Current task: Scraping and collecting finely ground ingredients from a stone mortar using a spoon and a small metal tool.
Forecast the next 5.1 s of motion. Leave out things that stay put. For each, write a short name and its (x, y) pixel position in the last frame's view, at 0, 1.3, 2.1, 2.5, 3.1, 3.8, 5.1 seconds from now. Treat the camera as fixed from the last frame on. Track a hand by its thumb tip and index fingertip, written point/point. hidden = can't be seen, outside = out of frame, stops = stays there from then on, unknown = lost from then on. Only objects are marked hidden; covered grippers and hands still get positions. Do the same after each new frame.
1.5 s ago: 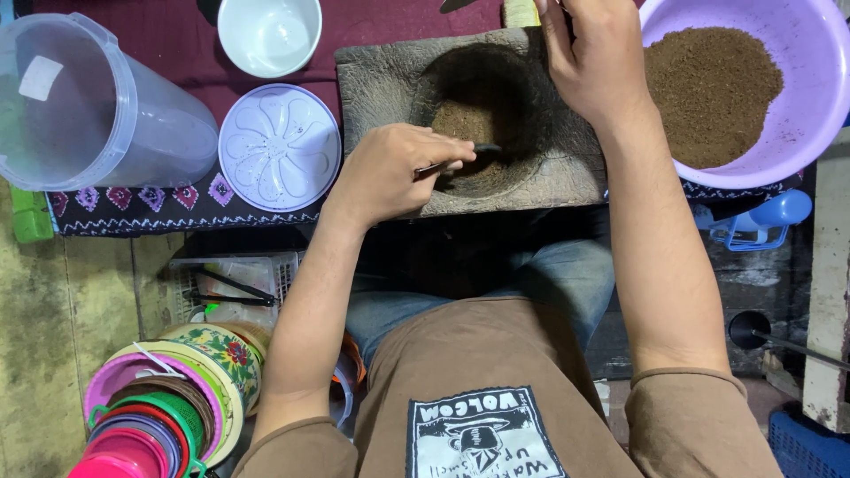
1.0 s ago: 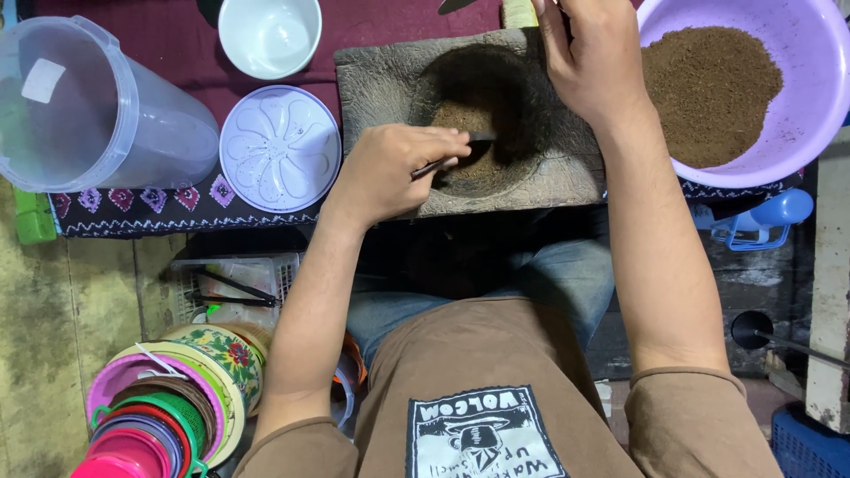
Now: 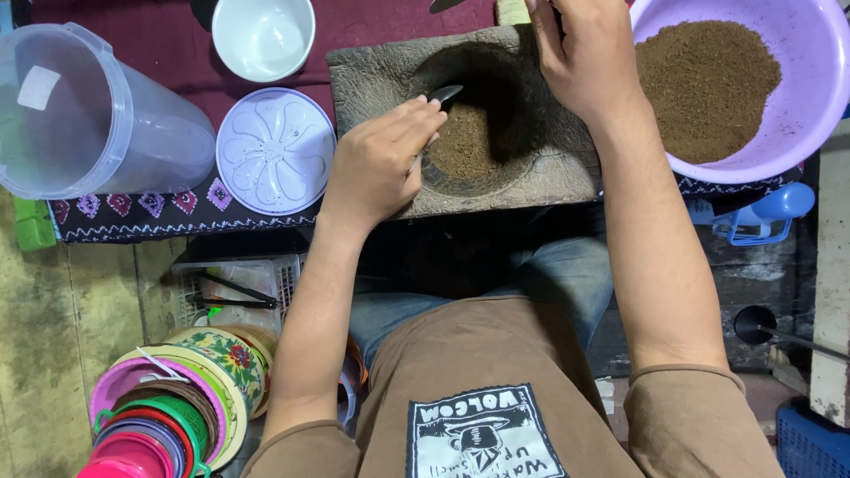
small metal spoon: (436, 106) (429, 127) (433, 118) (432, 116) (430, 131) (431, 133) (434, 137)
left hand: (418, 136)/(440, 114) (409, 139)/(430, 133) (414, 137)/(432, 125) (415, 137)/(434, 124) (413, 139)/(430, 131) (415, 140)/(429, 136) (417, 144)/(432, 141)

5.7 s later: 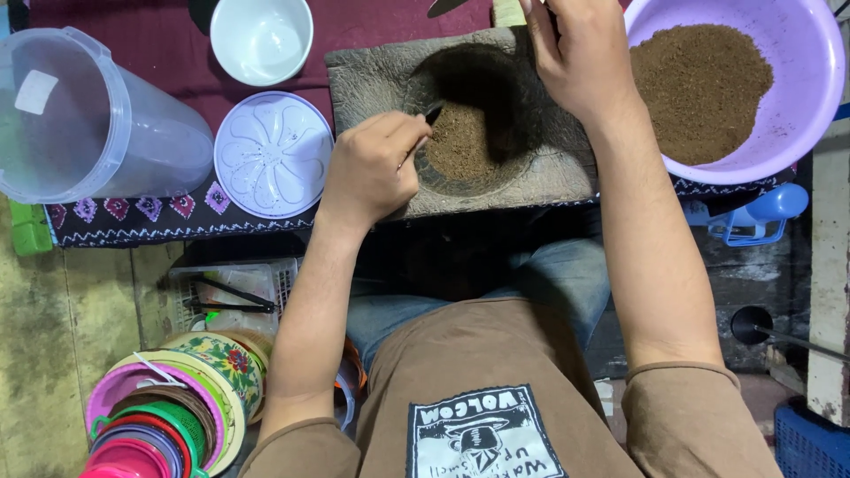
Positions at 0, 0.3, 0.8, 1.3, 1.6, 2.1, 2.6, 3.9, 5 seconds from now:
small metal spoon: (428, 123) (425, 116) (424, 121) (425, 121) (425, 144) (430, 147) (433, 136) (432, 154) (428, 124)
left hand: (409, 139)/(424, 129) (410, 136)/(426, 128) (407, 137)/(421, 136) (408, 138)/(424, 130) (411, 149)/(422, 150) (420, 151)/(431, 151) (416, 146)/(433, 140) (418, 156)/(433, 150) (416, 139)/(432, 123)

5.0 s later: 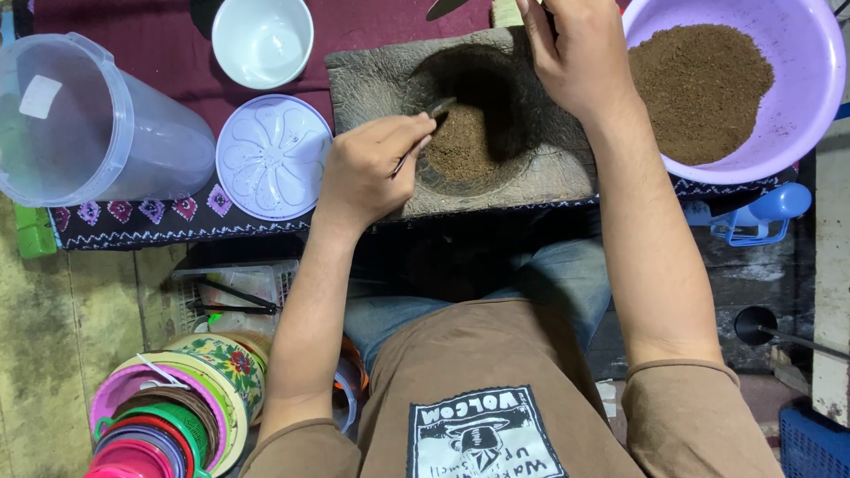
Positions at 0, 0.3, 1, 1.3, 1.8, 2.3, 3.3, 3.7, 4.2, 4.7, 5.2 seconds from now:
small metal spoon: (428, 125) (424, 152) (430, 93) (419, 92) (405, 76) (404, 86) (413, 95) stops
large metal spoon: (448, 8) (450, 8) hidden hidden hidden (523, 83) (498, 64) (493, 69) (484, 70) (482, 100) (484, 68)
stone mortar: (462, 122) (463, 124) (463, 121) (465, 118) (465, 120) (461, 113) (466, 111) (467, 113) (475, 110) stops
left hand: (415, 140)/(431, 124) (414, 157)/(423, 154) (425, 109)/(426, 95) (416, 85)/(412, 93) (411, 43)/(405, 63) (406, 35)/(400, 44) (409, 28)/(416, 24) (407, 24)/(409, 43) (416, 25)/(417, 27) (415, 24)/(415, 17) (415, 24)/(416, 17)
right hand: outside outside/(522, 1) outside outside outside (585, 100)/(582, 94) (550, 99)/(560, 108) (548, 98)/(551, 97) (540, 80)/(533, 67) (544, 104)/(528, 84) (543, 75)/(550, 72)

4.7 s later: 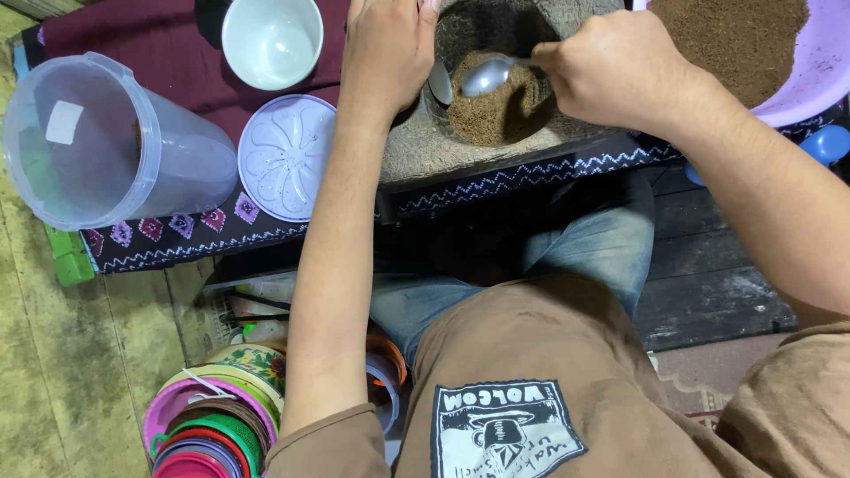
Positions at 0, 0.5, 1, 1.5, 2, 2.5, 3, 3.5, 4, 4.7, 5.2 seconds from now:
large metal spoon: (499, 70) (500, 37) (503, 62) (503, 85) (505, 39) (520, 81) (491, 38) (481, 44) (469, 58) stops
left hand: outside outside outside outside (430, 0)/outside outside (425, 5)/(420, 10) (421, 6)/(416, 27) (420, 10)/(412, 33) stops
right hand: (564, 65)/(545, 48) (560, 34)/(567, 31) (558, 64)/(570, 60) (569, 87)/(562, 67) (567, 65)/(558, 28) (586, 87)/(566, 57) (546, 71)/(521, 23) (536, 71)/(510, 31) (548, 55)/(515, 28) (539, 58)/(506, 37) (547, 56)/(508, 32)

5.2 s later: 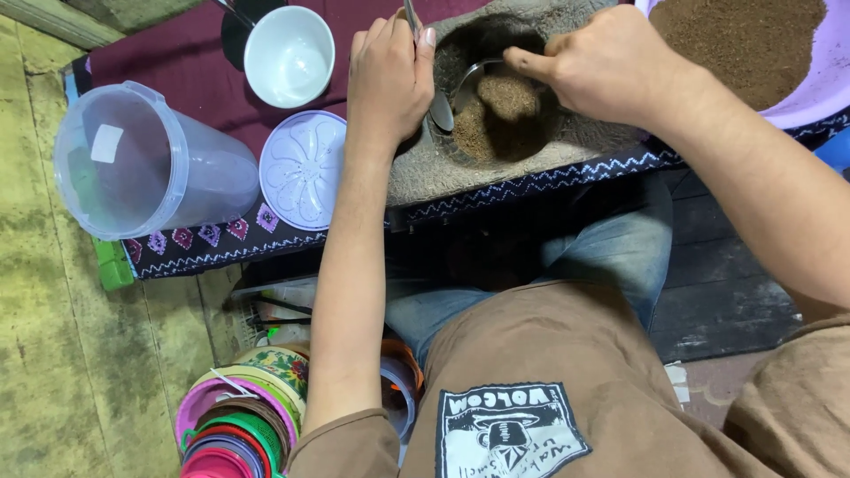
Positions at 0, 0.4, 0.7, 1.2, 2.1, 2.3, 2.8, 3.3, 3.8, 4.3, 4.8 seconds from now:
small metal spoon: (432, 80) (430, 78) (429, 77) (427, 78) (421, 80) (420, 80) (418, 80) stops
large metal spoon: (473, 73) (468, 64) (481, 71) (491, 98) (479, 121) (466, 98) (479, 82) (490, 98) (513, 120) (518, 103) (507, 98)
left hand: (425, 31)/(422, 51) (423, 31)/(421, 52) (424, 34)/(420, 53) (420, 33)/(420, 53) (416, 38)/(419, 48) stops
right hand: (553, 66)/(514, 44) (543, 57)/(504, 34) (552, 61)/(528, 39) (546, 86)/(545, 76) (561, 97)/(522, 81) (541, 93)/(506, 70) (547, 83)/(525, 56) (568, 100)/(539, 72) (588, 109)/(556, 84) (604, 105)/(562, 73) (587, 97)/(554, 63)

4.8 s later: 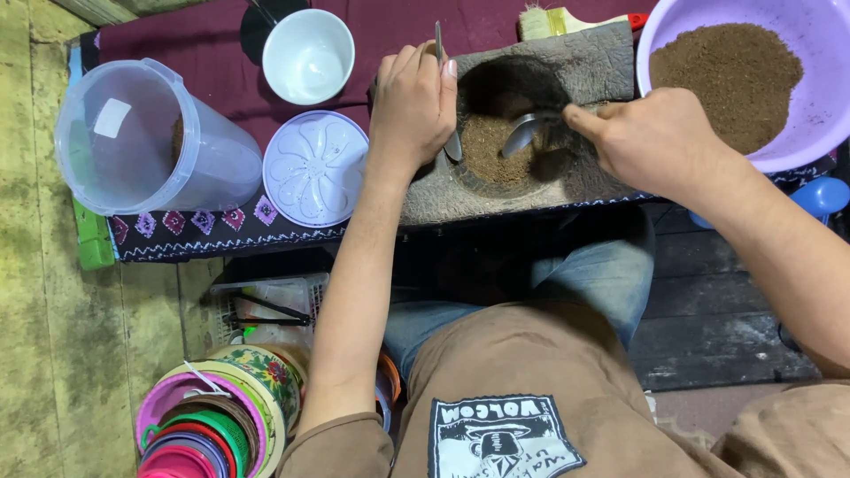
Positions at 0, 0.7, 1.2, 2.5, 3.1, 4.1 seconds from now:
large metal spoon: (529, 126) (534, 155) (514, 171) outside outside outside
right hand: (603, 133)/(576, 99) (586, 155)/(582, 142) (574, 165)/(571, 171) outside outside (815, 6)/outside

